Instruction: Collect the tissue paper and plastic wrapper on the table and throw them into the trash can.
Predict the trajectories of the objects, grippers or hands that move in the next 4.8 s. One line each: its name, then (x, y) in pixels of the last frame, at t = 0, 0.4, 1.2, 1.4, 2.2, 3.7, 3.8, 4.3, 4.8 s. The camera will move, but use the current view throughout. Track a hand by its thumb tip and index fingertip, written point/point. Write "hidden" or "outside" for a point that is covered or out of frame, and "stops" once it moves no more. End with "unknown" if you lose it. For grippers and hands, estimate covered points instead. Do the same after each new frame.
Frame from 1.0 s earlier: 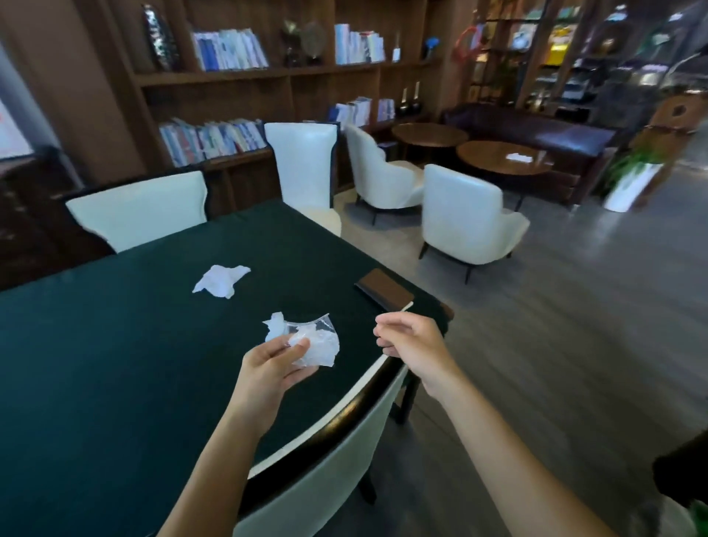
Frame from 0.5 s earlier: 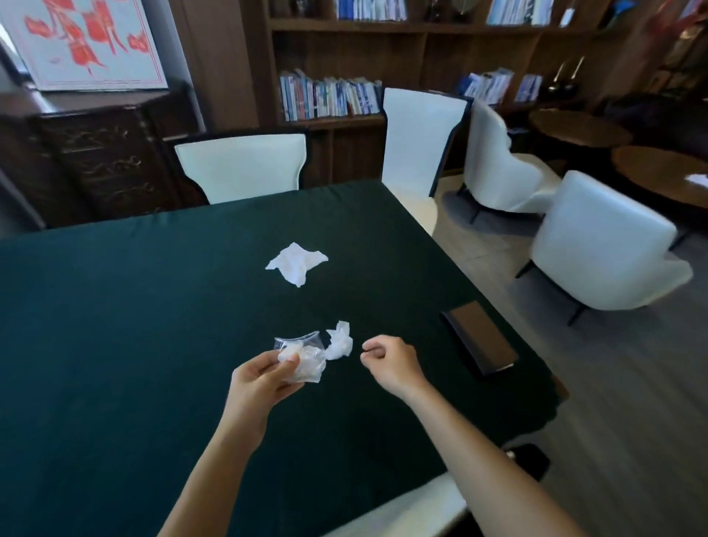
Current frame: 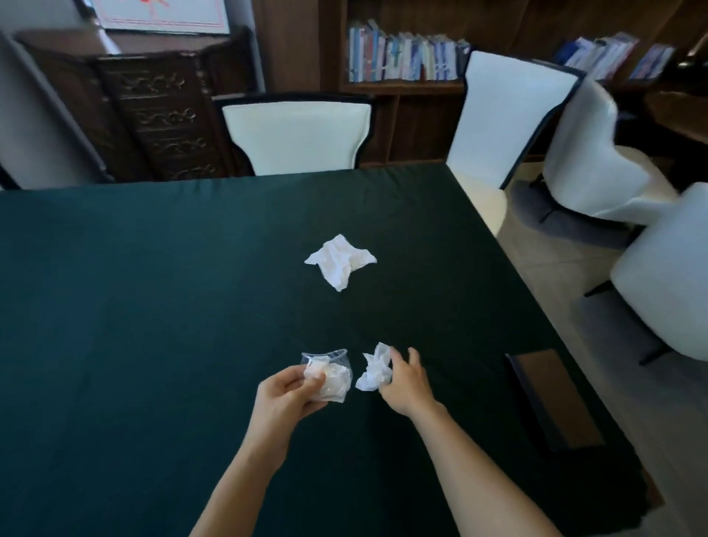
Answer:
clear plastic wrapper with tissue: (329, 375) (336, 394) (406, 348) (401, 348) (289, 320) hidden hidden hidden hidden
small crumpled white tissue: (375, 368) (369, 374) (416, 340) (403, 346) (300, 315) hidden hidden hidden hidden
left hand: (321, 376)/(329, 372) (329, 396)/(337, 393) (406, 345)/(422, 343) (411, 345)/(414, 346) (291, 325)/(295, 319) unknown
right hand: (386, 382)/(391, 350) (379, 368)/(376, 363) (418, 343)/(418, 315) (399, 347)/(397, 321) (325, 278)/(335, 259) unknown

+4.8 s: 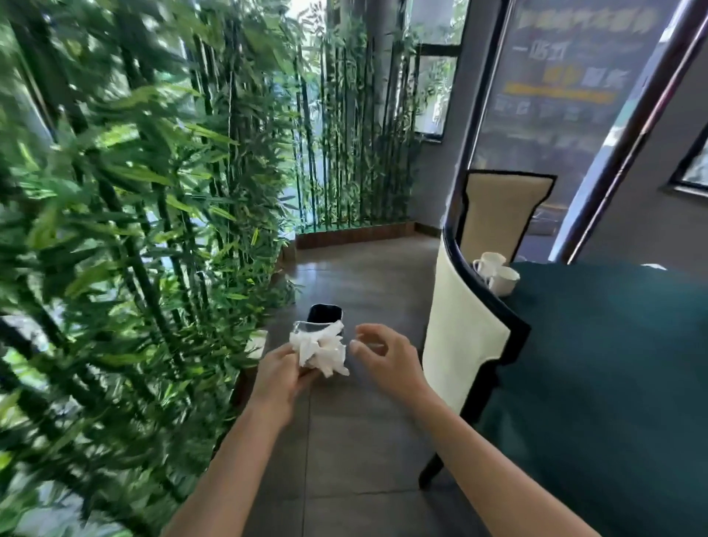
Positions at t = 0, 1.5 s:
clear plastic wrapper with tissue: (310, 339) (317, 312)
small crumpled white tissue: (322, 341) (320, 312)
large creased white tissue: (324, 351) (322, 306)
left hand: (308, 365)/(320, 346) (320, 313)/(321, 317)
right hand: (352, 343)/(356, 330) (337, 305)/(336, 308)

